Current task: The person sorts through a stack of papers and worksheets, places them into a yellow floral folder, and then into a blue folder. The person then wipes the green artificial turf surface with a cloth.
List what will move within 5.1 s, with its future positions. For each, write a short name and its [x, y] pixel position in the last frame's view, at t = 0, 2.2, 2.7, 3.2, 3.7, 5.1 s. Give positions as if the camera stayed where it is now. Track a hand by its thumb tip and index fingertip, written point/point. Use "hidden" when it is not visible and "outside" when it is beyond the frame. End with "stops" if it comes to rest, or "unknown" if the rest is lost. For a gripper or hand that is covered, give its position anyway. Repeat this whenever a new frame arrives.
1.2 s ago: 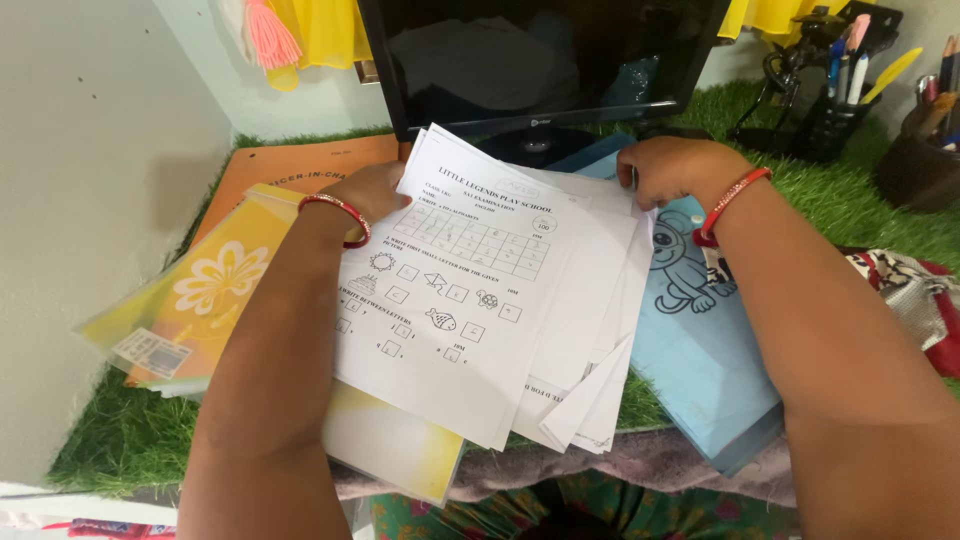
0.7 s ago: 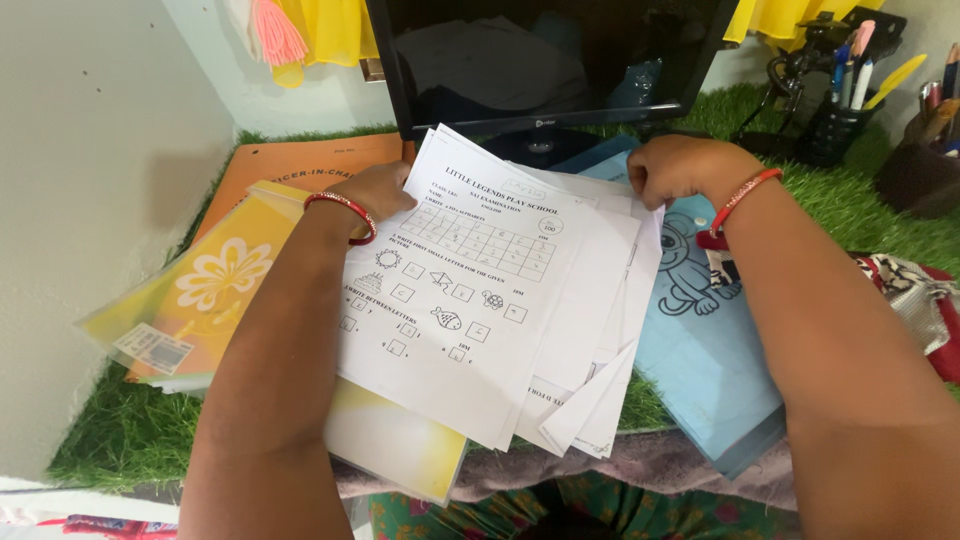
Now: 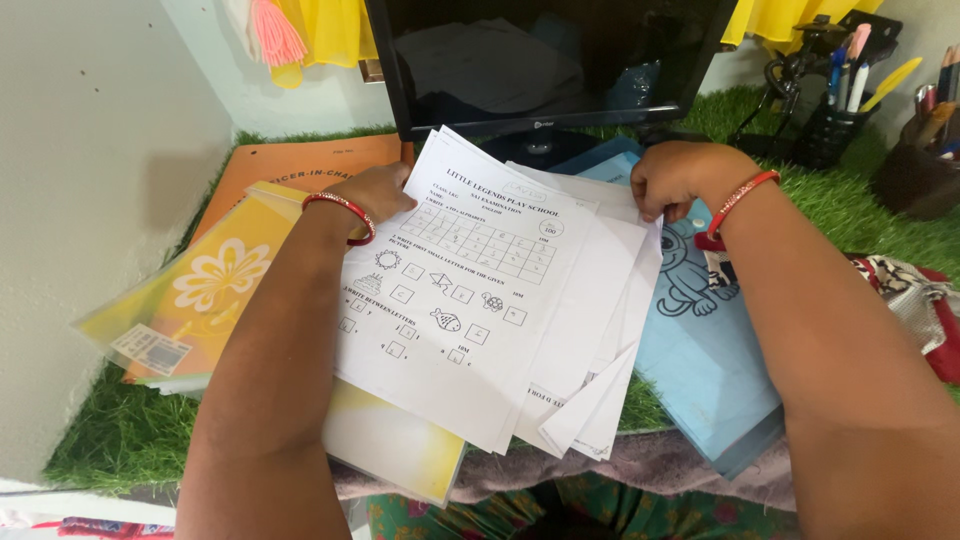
stack of white worksheets: [453, 285] [481, 189] [502, 221] [494, 225] [473, 243] [521, 159]
animal picture worksheet: [621, 307] [690, 152] [520, 234] [505, 239] [479, 252] [526, 166]
left hand: [416, 203]/[409, 186] [413, 123]/[411, 96] [428, 134]/[436, 117] [453, 148]/[441, 133] [435, 166]/[423, 145] [452, 95]/[435, 67]
right hand: [646, 217]/[646, 211] outside [615, 111]/[613, 98] [593, 125]/[588, 101] [565, 305]/[538, 309] [659, 26]/[651, 50]

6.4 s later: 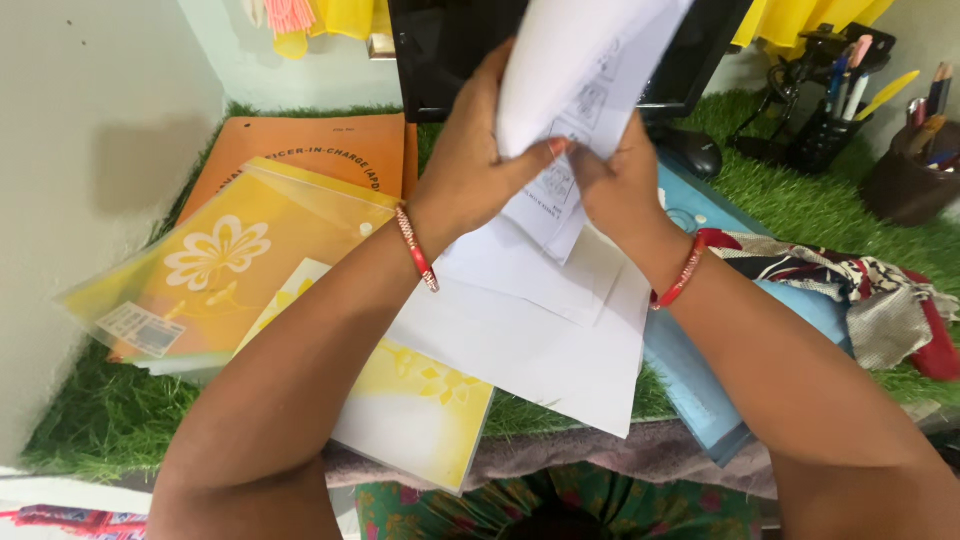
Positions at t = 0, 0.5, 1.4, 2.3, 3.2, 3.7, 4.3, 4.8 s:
stack of white worksheets: [578, 98] [514, 124] [478, 222] [481, 236] [479, 240] [490, 243] [503, 160] [579, 51]
animal picture worksheet: [582, 102] [518, 117] [483, 226] [486, 239] hidden hidden hidden hidden
Hindi matching worksheet: [540, 345] [540, 345] [581, 355] [865, 71] [521, 229] [507, 241] [509, 160] [570, 44]
left hand: [561, 142]/[517, 34] [431, 83]/[426, 51] [436, 180]/[420, 158] [440, 192]/[427, 180] [437, 173]/[440, 180] [453, 205]/[455, 198] [434, 129]/[436, 81] [477, 75]/[468, 39]
right hand: [576, 143]/[588, 93] [626, 117]/[610, 100] [649, 225]/[651, 202] [897, 20]/outside [573, 305]/[537, 323] [572, 324]/[555, 340] [614, 159]/[619, 128] [642, 115]/[656, 77]

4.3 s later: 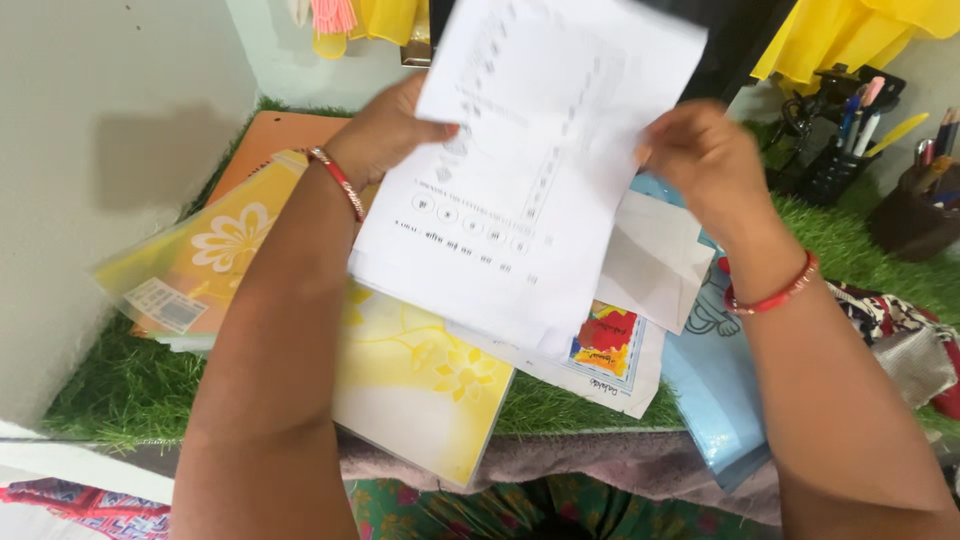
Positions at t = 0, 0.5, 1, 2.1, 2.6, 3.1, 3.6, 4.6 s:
stack of white worksheets: [525, 165] [608, 66] [625, 85] [599, 81] [519, 90] [436, 117] [423, 112] [478, 213]
Hindi matching worksheet: [533, 165] [601, 58] [618, 85] [590, 80] [519, 90] [436, 116] [424, 111] [480, 210]
colored India map sheet: [603, 345] [603, 345] [603, 345] [603, 345] [603, 345] [603, 345] [603, 345] [782, 202]
folded white paper: [653, 258] [653, 258] [653, 258] [653, 258] [651, 292] [647, 249] [610, 244] [576, 472]
left hand: [459, 131]/[464, 85] [509, 81]/[502, 47] [527, 114]/[521, 80] [511, 107]/[509, 94] [434, 70]/[430, 49] [367, 135]/[359, 115] [345, 121]/[340, 100] [417, 212]/[427, 189]
right hand: [633, 172]/[639, 142] [663, 131]/[679, 95] [664, 133]/[684, 95] [639, 173]/[640, 135] [602, 292]/[598, 234] [659, 200]/[644, 182] [591, 322]/[574, 272] [854, 174]/[856, 142]

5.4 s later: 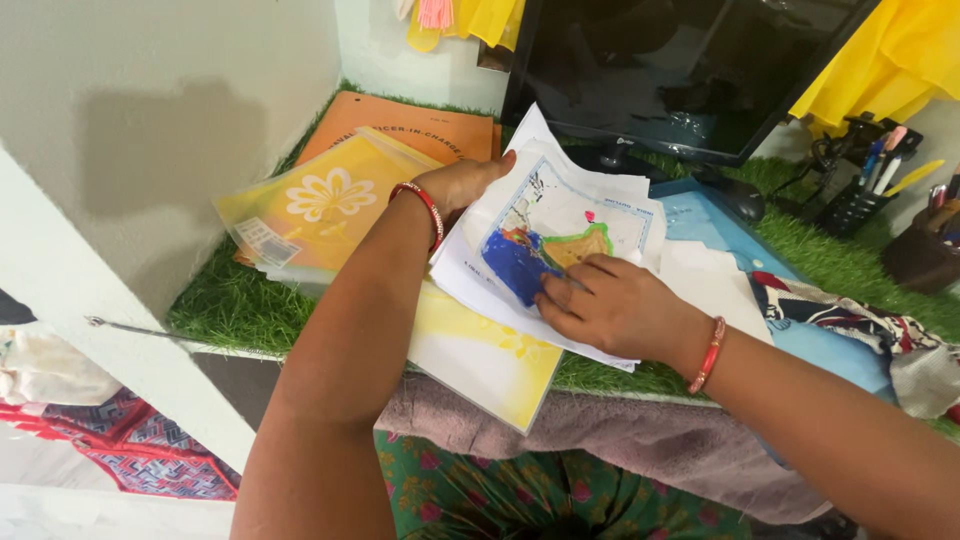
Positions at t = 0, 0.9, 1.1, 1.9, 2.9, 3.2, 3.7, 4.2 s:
stack of white worksheets: [547, 233] [516, 194] [491, 187] [488, 201] [550, 173] [522, 177] [498, 155] [533, 191]
colored India map sheet: [558, 240] [517, 215] [495, 197] [495, 209] [612, 174] [582, 206] [562, 180] [588, 223]
folded white paper: [713, 293] [713, 293] [672, 279] [805, 176] [538, 169] [508, 161] [490, 145] [525, 187]
folded white paper: hidden hidden [678, 302] [678, 302] [678, 302] [678, 302] [668, 276] [883, 120]
left hand: [514, 165]/[514, 199] [473, 174]/[486, 164] [442, 157]/[456, 140] [446, 169]/[457, 154] [509, 153]/[511, 141] [478, 140]/[483, 122] [445, 124]/[450, 107] [489, 155]/[494, 141]
right hand: [569, 319]/[542, 304] [652, 307]/[646, 267] [677, 345]/[662, 280] [916, 206]/[902, 184] [586, 202]/[609, 165] [637, 258]/[649, 235] [727, 323]/[712, 302] outside

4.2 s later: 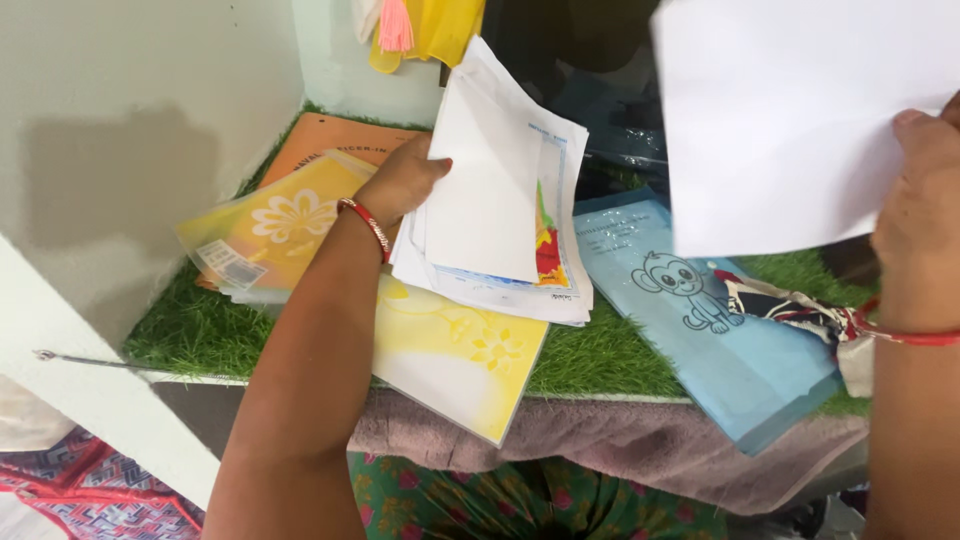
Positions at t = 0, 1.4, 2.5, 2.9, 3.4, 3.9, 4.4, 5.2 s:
stack of white worksheets: [495, 195] [649, 167] [759, 277] [744, 433] [750, 437] [715, 397] [789, 387] [791, 392]
colored India map sheet: [549, 225] [703, 196] [826, 349] [826, 475] [830, 491] [791, 420] [871, 379] [849, 266]
folded white paper: [795, 120] [642, 163] [737, 284] [722, 488] [719, 493] [701, 462] [789, 438] [800, 434]
yellow floral plastic folder: [382, 293] [382, 293] [382, 293] [382, 293] [382, 293] [382, 293] [387, 290] [498, 343]
left hand: [451, 162]/[455, 148] [579, 163]/[562, 124] [659, 334]/[647, 295] [677, 525]/[663, 445] [655, 495]/[647, 425] [658, 476]/[638, 412] [455, 447]/[458, 399] [289, 335]/[339, 309]
right hand: [879, 128]/[896, 115] [676, 215]/[720, 162] [837, 379]/[837, 345] [779, 531]/[794, 472] [788, 539]/[808, 492] [728, 537]/[753, 472] [799, 522]/[792, 486] [822, 530]/[817, 508]

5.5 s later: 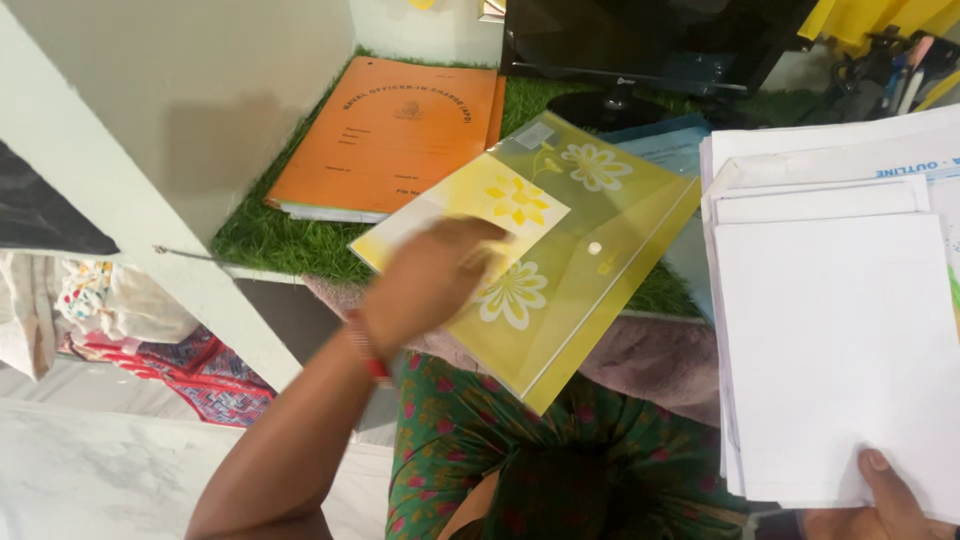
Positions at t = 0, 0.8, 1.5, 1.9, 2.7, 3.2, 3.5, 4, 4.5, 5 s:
stack of white worksheets: [840, 315] [874, 328] [828, 352] [850, 380] [844, 286] [746, 254] [732, 255] [724, 259] [704, 270] [683, 289]
colored India map sheet: [915, 172] outside [914, 363] [948, 376] [910, 267] [777, 249] [765, 250] [752, 258] [735, 269] [726, 303]
folded white paper: [837, 357] [867, 373] [786, 391] [816, 419] [794, 306] [712, 282] [696, 290] [684, 300] [665, 300] [638, 296]
yellow floral plastic folder: [533, 252] [525, 246] [546, 254] [540, 256] [562, 269] [556, 261] [553, 261] [549, 262] [537, 258] [532, 261]
left hand: [481, 265]/[493, 240] [623, 281]/[620, 256] [610, 308]/[608, 288] [602, 304]/[600, 274] [668, 274]/[664, 256] [673, 240]/[665, 210] [655, 246]/[654, 217] [649, 246]/[651, 211] [636, 245]/[643, 212] [607, 243]/[624, 216]
right hand: [854, 463]/[837, 436] [886, 459]/[891, 442] [834, 471]/[885, 426] [888, 498]/[925, 453] [831, 359]/[875, 303] [688, 354]/[704, 316] [682, 369]/[685, 344] [672, 378]/[681, 349] [646, 381]/[658, 347] [764, 423]/[709, 343]

